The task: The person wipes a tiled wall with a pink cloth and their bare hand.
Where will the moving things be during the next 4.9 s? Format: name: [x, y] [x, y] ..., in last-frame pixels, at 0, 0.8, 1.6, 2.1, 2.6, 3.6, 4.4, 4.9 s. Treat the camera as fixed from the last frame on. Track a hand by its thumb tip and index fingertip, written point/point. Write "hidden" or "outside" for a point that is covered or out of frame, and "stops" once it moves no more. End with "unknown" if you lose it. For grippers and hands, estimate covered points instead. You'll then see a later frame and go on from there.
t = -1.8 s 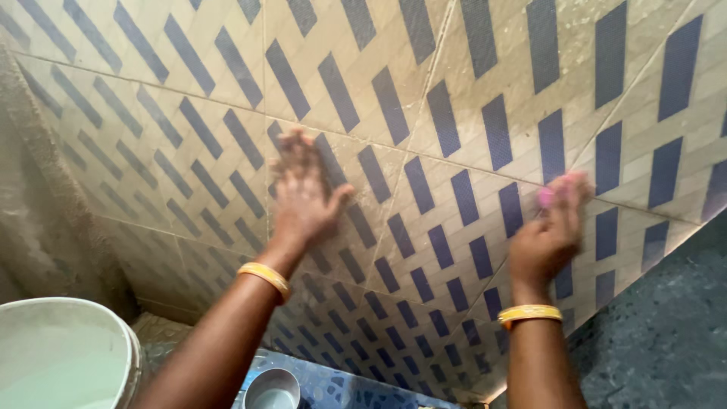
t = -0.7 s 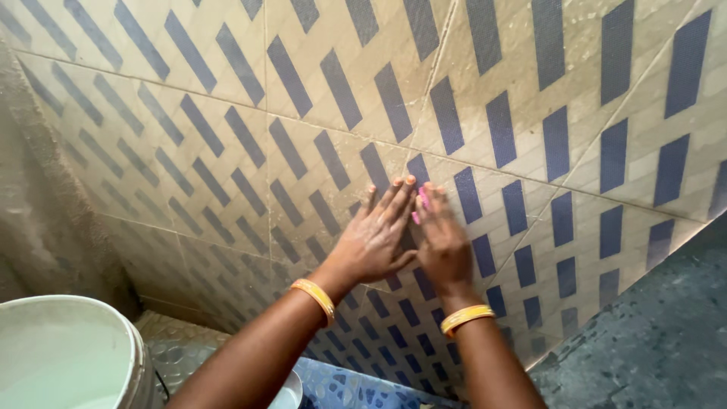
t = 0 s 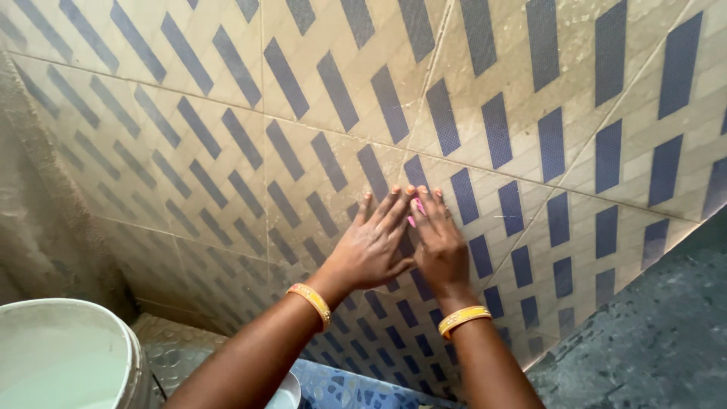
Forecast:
pink cloth: [417, 211] [428, 202] [447, 193] [473, 188] [563, 192] [433, 204] [457, 196] [460, 197]
left hand: [415, 263]/[409, 198] [424, 264]/[420, 196] [415, 243]/[398, 168] [399, 214]/[362, 149] [372, 205]/[346, 146] [422, 267]/[430, 206] [408, 254]/[409, 191] [403, 220]/[368, 160]
right hand: [428, 221]/[411, 196] [443, 220]/[423, 193] [463, 216]/[447, 182] [485, 218]/[470, 175] [561, 218]/[567, 171] [444, 220]/[432, 193] [476, 223]/[458, 185] [477, 217]/[459, 183]

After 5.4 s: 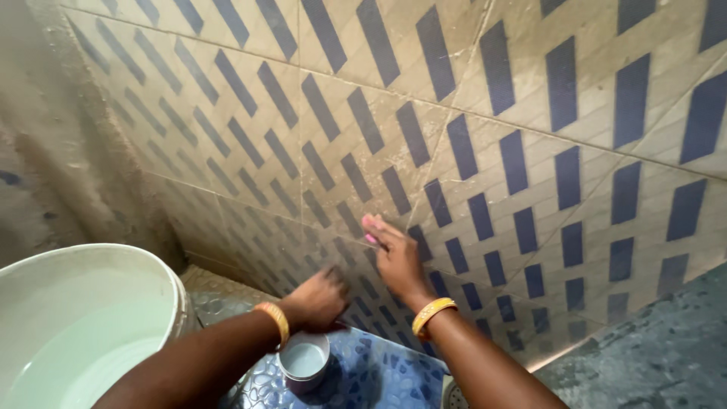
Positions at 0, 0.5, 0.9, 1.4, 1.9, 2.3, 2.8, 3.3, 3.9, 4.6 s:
pink cloth: [369, 228] [349, 277] [361, 302] [346, 324] [322, 303] [326, 293] [385, 222] [399, 210] hidden hidden
small pink plastic mug: [304, 359] [311, 340] [318, 334] [305, 350] [305, 328] [315, 335] [304, 349] stops
left hand: [343, 333]/[336, 304] [293, 370]/[297, 359] [308, 354]/[301, 356] [332, 356]/[329, 352] [302, 340]/[297, 341] [310, 336]/[305, 336] [415, 243]/[395, 196] [626, 232]/[626, 133] [682, 211]/[714, 94] outside
right hand: [381, 243]/[363, 220] [352, 274]/[348, 262] [368, 284]/[357, 285] [349, 309]/[334, 313] [318, 281]/[312, 291] [318, 268]/[321, 287] [393, 206]/[388, 213] [403, 194]/[398, 205] [391, 183]/[390, 188] [398, 169]/[399, 153]

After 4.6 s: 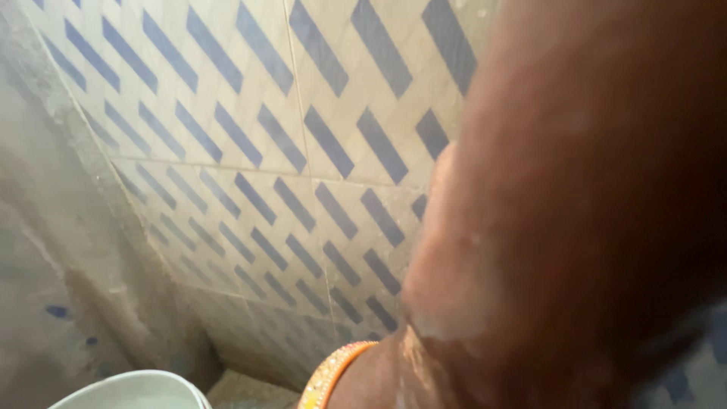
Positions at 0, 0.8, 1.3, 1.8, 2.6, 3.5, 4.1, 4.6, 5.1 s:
pink cloth: hidden [639, 150] [374, 161] [396, 42] [400, 94] [517, 79] [615, 67] [570, 116] hidden
left hand: [682, 235]/[696, 125] [461, 156]/[405, 69] [396, 235]/[366, 194] [403, 244]/[387, 195] [427, 267]/[429, 223] [389, 216]/[361, 175] [398, 212]/[374, 156] [461, 181]/[502, 119] [440, 65]/[401, 12]
right hand: [389, 217]/[389, 203] [615, 159]/[652, 131] [386, 184]/[376, 169] [403, 60]/[409, 53] [416, 108]/[408, 104] unknown

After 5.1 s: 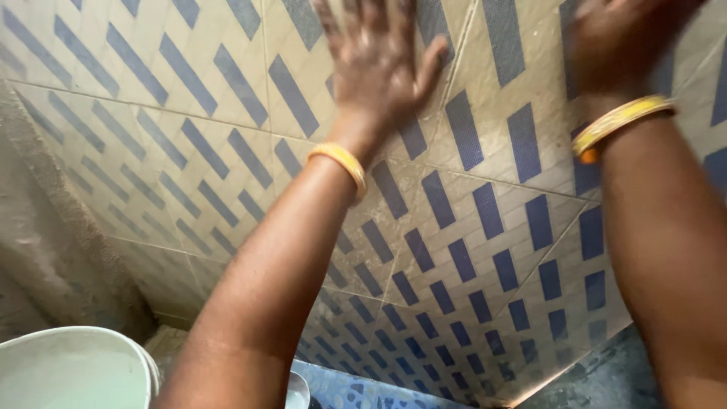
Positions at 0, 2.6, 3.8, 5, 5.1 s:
pink cloth: hidden [591, 53] [583, 186] [371, 73] [343, 168]
left hand: [437, 45]/outside [407, 71]/[369, 11] unknown
right hand: outside/[586, 1] [527, 81]/[525, 67] [569, 194]/[561, 175] [388, 95]/[375, 86] [363, 161]/[344, 153]

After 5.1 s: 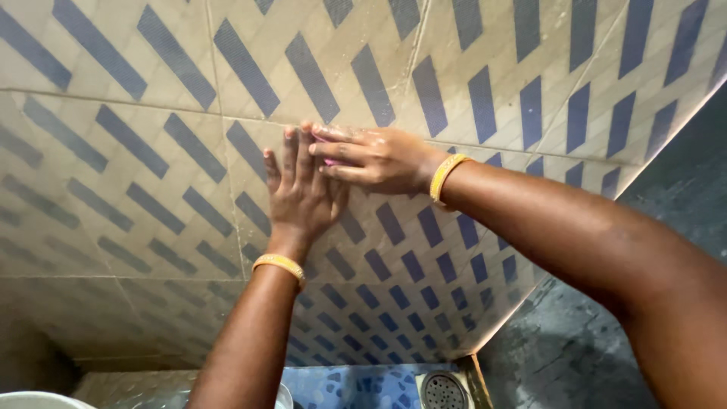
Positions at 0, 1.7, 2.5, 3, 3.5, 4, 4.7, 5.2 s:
pink cloth: [329, 156] outside [418, 127] [488, 13] [520, 5] [490, 15] outside [507, 32]
left hand: [344, 171]/[317, 128] [290, 106]/[215, 66] [415, 201]/[403, 126] [392, 149]/[341, 73] [348, 122]/[277, 62] [337, 147]/[290, 92] [328, 120]/[265, 64] [360, 151]/[318, 83]
right hand: [348, 146]/[330, 140] outside [423, 142]/[398, 131] [479, 32]/[470, 9] [497, 34]/outside [481, 40]/[466, 18] [553, 25]/outside [507, 49]/[488, 39]

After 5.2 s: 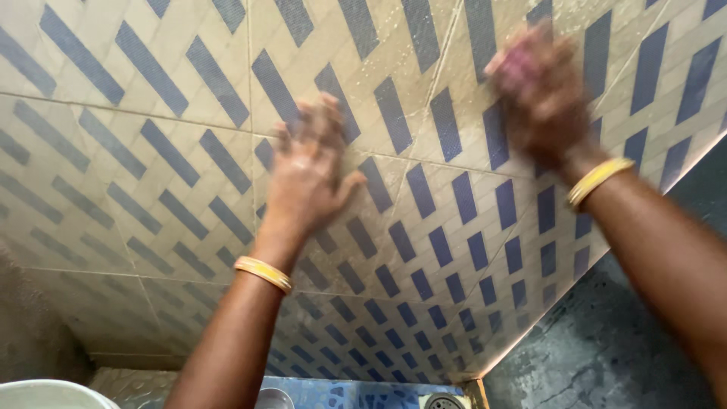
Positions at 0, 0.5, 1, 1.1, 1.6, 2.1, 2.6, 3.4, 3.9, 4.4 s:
pink cloth: [517, 65] [412, 135] [427, 147] [430, 149] [446, 162] outside [358, 192] outside [433, 171] [462, 90]
left hand: [366, 170]/[330, 104] [384, 217]/[380, 150] [372, 164]/[326, 101] [378, 174]/[329, 110] [406, 242]/[394, 176] [362, 160]/[313, 98] [360, 211]/[330, 147] [411, 105]/[371, 9] [366, 239]/[398, 189] [420, 145]/[423, 55]
right hand: [516, 81]/[498, 70] [419, 152]/[396, 140] [496, 6]/outside [470, 16]/outside [455, 175]/[431, 169] outside [365, 206]/[347, 192] [502, 36]/[484, 9] [440, 186]/[427, 182] [461, 109]/[458, 94]

